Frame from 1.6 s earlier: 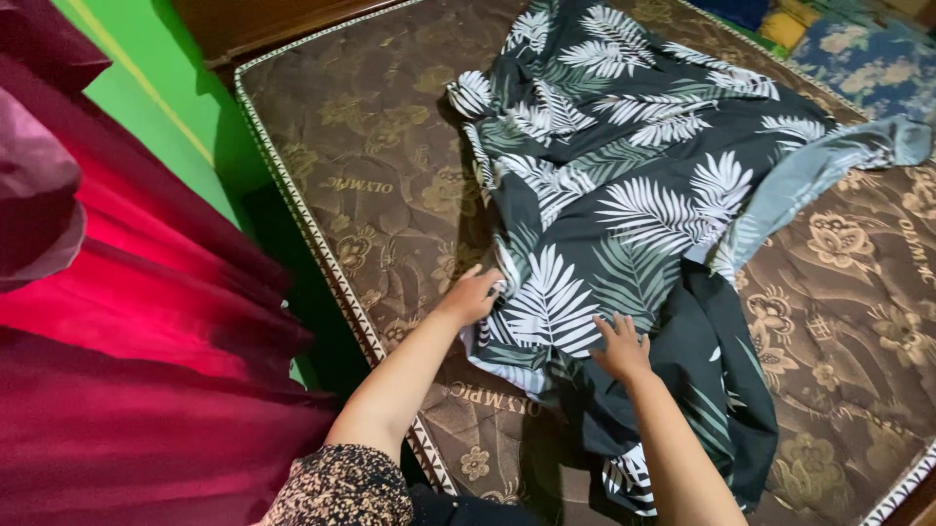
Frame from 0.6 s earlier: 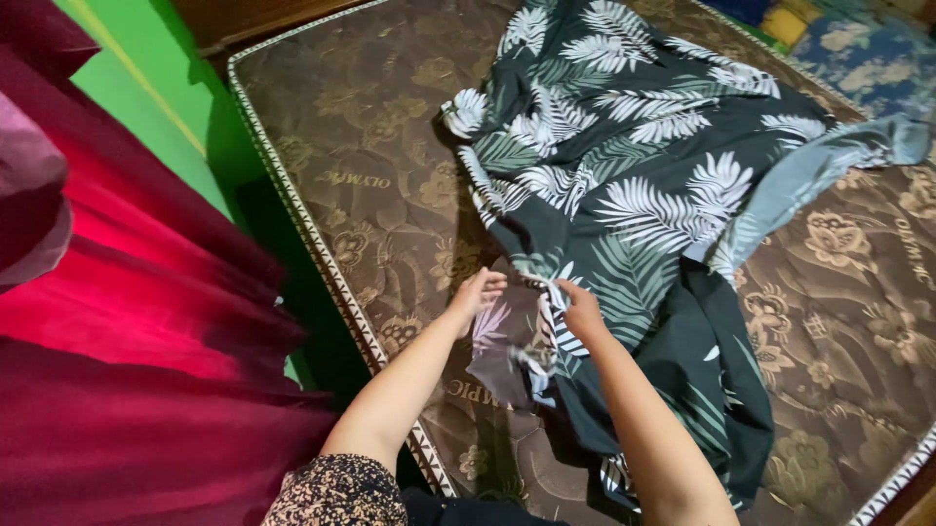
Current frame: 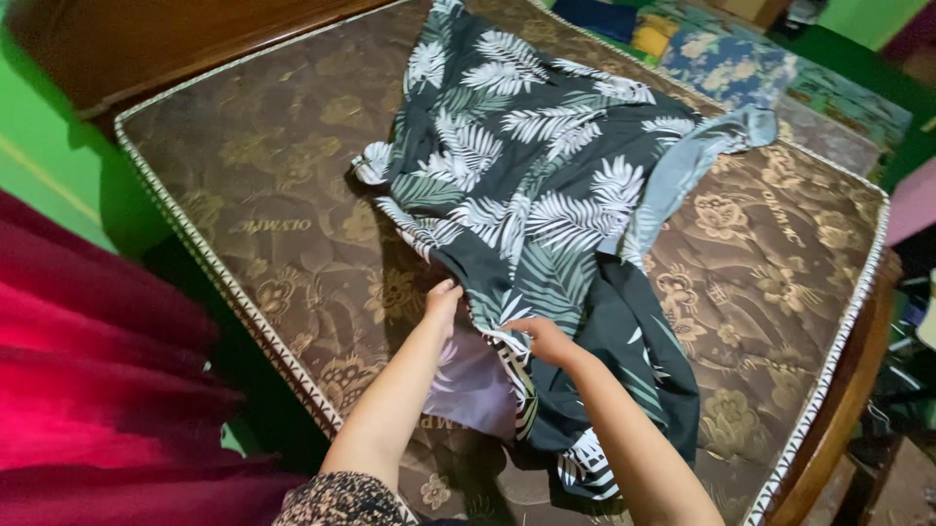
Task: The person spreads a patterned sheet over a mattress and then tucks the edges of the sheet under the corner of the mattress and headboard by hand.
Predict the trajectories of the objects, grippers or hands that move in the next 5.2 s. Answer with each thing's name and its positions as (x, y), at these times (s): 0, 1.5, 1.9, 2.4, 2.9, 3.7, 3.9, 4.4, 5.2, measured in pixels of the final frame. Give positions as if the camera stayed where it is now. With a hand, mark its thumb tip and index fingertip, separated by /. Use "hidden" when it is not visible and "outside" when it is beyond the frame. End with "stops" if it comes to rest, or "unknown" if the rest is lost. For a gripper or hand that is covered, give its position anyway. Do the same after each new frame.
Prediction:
dark leaf-patterned bed sheet: (563, 219) (543, 210) (549, 222) (564, 220) (548, 208) (525, 203) (529, 200) (539, 205) (537, 189)
left hand: (463, 286)/(464, 281) (428, 264)/(426, 259) (426, 251)/(420, 245) (510, 313)/(504, 308) (447, 273)/(452, 274) (401, 193)/(396, 187) (368, 183)/(364, 178) (383, 235)/(382, 224) (432, 252)/(432, 242)
right hand: (526, 347)/(501, 330) (516, 321)/(513, 309) (532, 325)/(531, 307) (513, 331)/(516, 295) (512, 287)/(509, 273) (522, 299)/(522, 283) (509, 295)/(509, 285) (472, 278)/(473, 264) (499, 191)/(498, 192)

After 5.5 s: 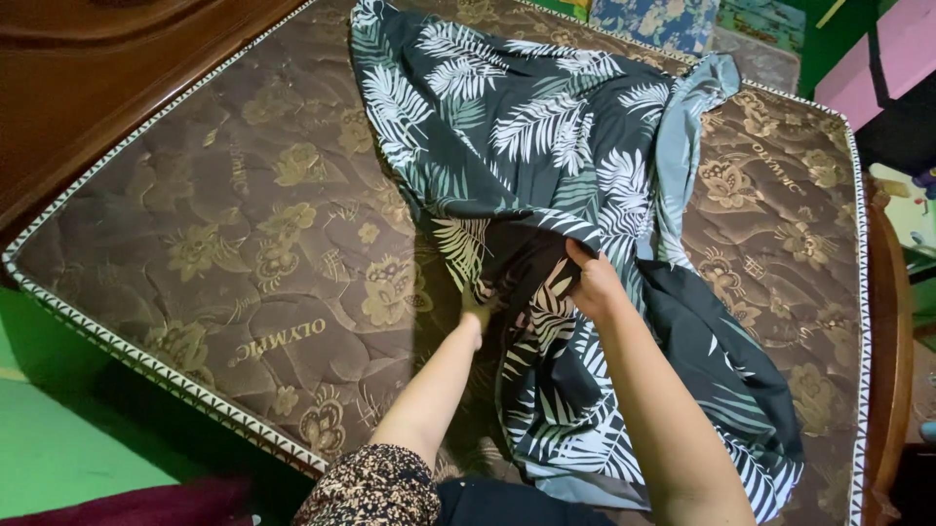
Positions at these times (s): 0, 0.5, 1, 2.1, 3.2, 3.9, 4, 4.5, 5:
dark leaf-patterned bed sheet: (592, 226) (576, 222) (555, 231) (540, 243) (521, 235) (516, 236) (512, 233) (430, 194) (452, 186)
left hand: (498, 299)/(477, 281) (359, 189)/(364, 186) (352, 277)/(339, 252) (367, 329)/(370, 322) (353, 262)/(364, 250) (289, 161)/(300, 168) (279, 165)/(293, 177) (103, 100)/(134, 105) (172, 230)/(163, 230)
right hand: (572, 239)/(562, 235) (572, 248)/(581, 231) (494, 310)/(494, 300) (505, 333)/(505, 316) (469, 316)/(484, 290) (398, 287)/(416, 277) (384, 281)/(396, 279) (293, 216)/(301, 221) (312, 230)/(318, 228)

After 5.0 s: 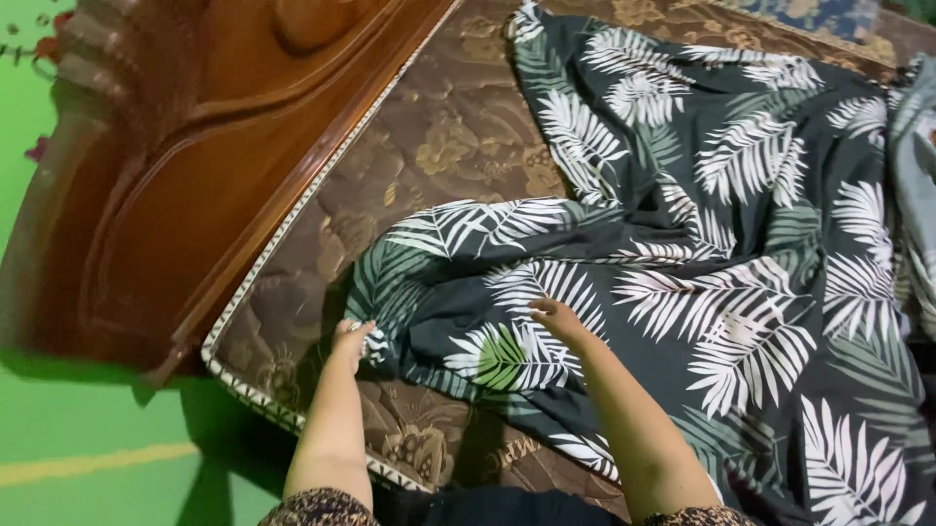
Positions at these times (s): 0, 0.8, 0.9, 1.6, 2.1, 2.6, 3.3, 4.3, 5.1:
dark leaf-patterned bed sheet: (717, 270) (658, 255) (634, 250) (435, 334) (384, 299) (376, 292) (404, 290) (369, 314) (352, 300)
left hand: (377, 319)/(360, 314) (352, 325)/(345, 307) (322, 325)/(315, 307) (305, 393)/(263, 389) (208, 372)/(196, 379) (226, 368)/(239, 366) (248, 354)/(259, 340) (201, 405)/(207, 397) (243, 363)/(228, 352)
right hand: (531, 313)/(529, 306) (529, 285)/(527, 278) (505, 279)/(505, 273) (385, 293)/(365, 272) (358, 226)/(344, 211) (319, 349)/(297, 327) (330, 408)/(341, 400) (299, 241)/(299, 235) (260, 334)/(239, 319)

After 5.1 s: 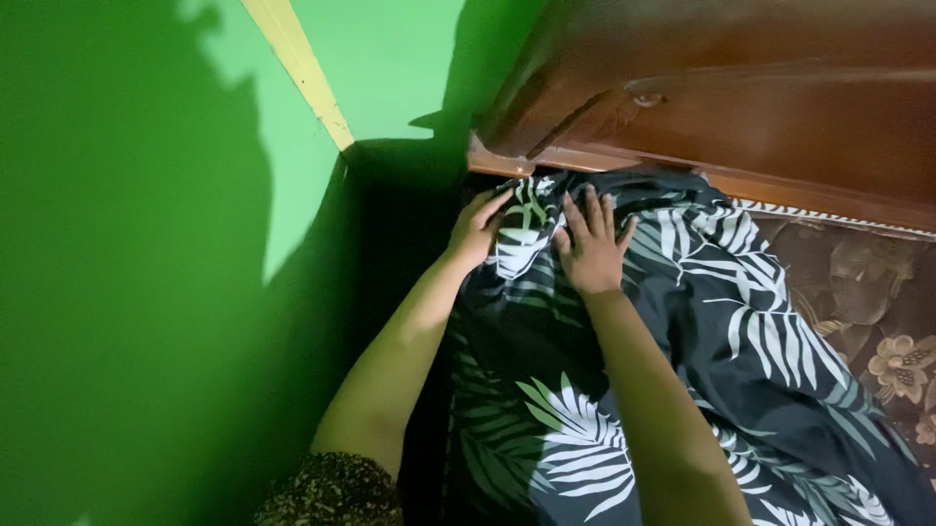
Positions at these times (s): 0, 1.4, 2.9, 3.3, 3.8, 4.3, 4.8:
dark leaf-patterned bed sheet: (665, 358) (622, 343) (595, 332) (600, 337) (659, 363) (673, 378) (667, 374)
left hand: (503, 215)/(511, 191) (486, 191)/(495, 183) (481, 200)/(475, 203) (478, 218)/(473, 210) (456, 260)/(468, 254) (466, 259)/(485, 263) (430, 281)/(430, 285)
right hand: (557, 232)/(567, 195) (623, 185)/(624, 180) (550, 192)/(549, 177) (550, 203)/(558, 175) (543, 300)/(562, 262) (579, 296)/(586, 295) (578, 297)/(584, 297)

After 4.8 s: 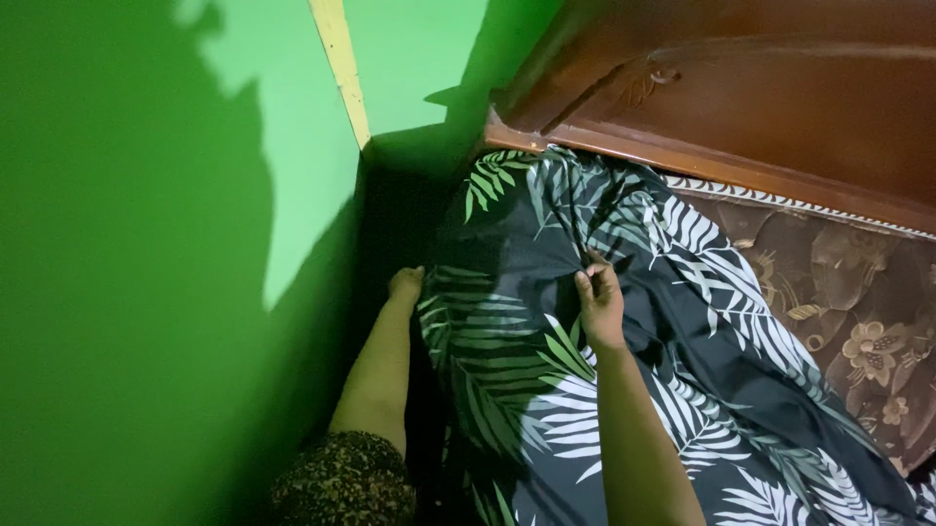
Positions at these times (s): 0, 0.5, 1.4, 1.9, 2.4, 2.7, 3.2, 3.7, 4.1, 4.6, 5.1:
dark leaf-patterned bed sheet: (658, 351) (670, 332) (607, 316) (638, 303) (637, 302) (640, 301) (637, 295) (633, 288) (589, 309) (587, 303) (581, 303)
left hand: (432, 260)/(431, 264) (513, 170)/(514, 161) (496, 182)/(492, 174) (471, 174)/(475, 169) (476, 179)/(478, 177) (488, 182)/(490, 185) (490, 166)/(477, 172) (480, 189)/(485, 184) (482, 187)/(483, 183) (485, 183)/(488, 176) (495, 180)/(506, 167)
right hand: (579, 274)/(584, 274) (610, 217)/(622, 196) (580, 204)/(586, 184) (549, 180)/(559, 160) (544, 180)/(555, 158) (545, 179)/(556, 158) (543, 179)/(554, 157) (545, 180)/(553, 158) (545, 176)/(552, 159) (555, 165)/(561, 147) (555, 162)/(564, 147)

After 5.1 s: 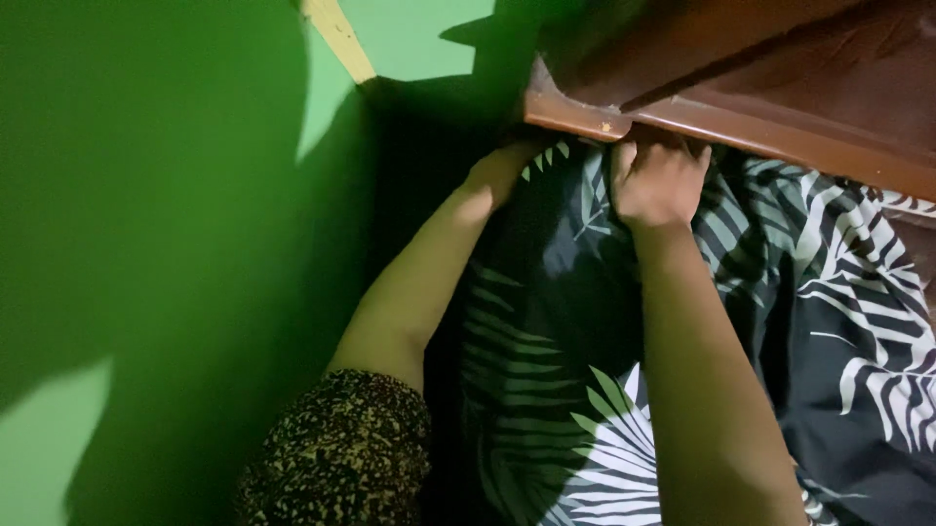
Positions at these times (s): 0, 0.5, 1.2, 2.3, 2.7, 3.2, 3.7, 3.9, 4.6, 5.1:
dark leaf-patterned bed sheet: (636, 336) (636, 340) (631, 343) (719, 344) (716, 343) (726, 383) (783, 479) (798, 485) (753, 435) (794, 450)
left hand: (537, 155)/(554, 137) (523, 170)/(544, 146) (514, 170)/(532, 151) (505, 183)/(523, 156) (520, 181)/(532, 157) (512, 189)/(515, 168) (612, 266)/(631, 212) (660, 275)/(673, 216) (721, 262)/(726, 202) (688, 192)/(695, 149)
right hand: (627, 143)/(642, 118) (641, 143)/(642, 118) (644, 145)/(637, 135) (587, 196)/(606, 146) (587, 196)/(602, 146) (598, 199)/(630, 147) (720, 297)/(761, 264) (735, 299)/(775, 268) (862, 268)/(881, 269) (778, 245)/(782, 245)

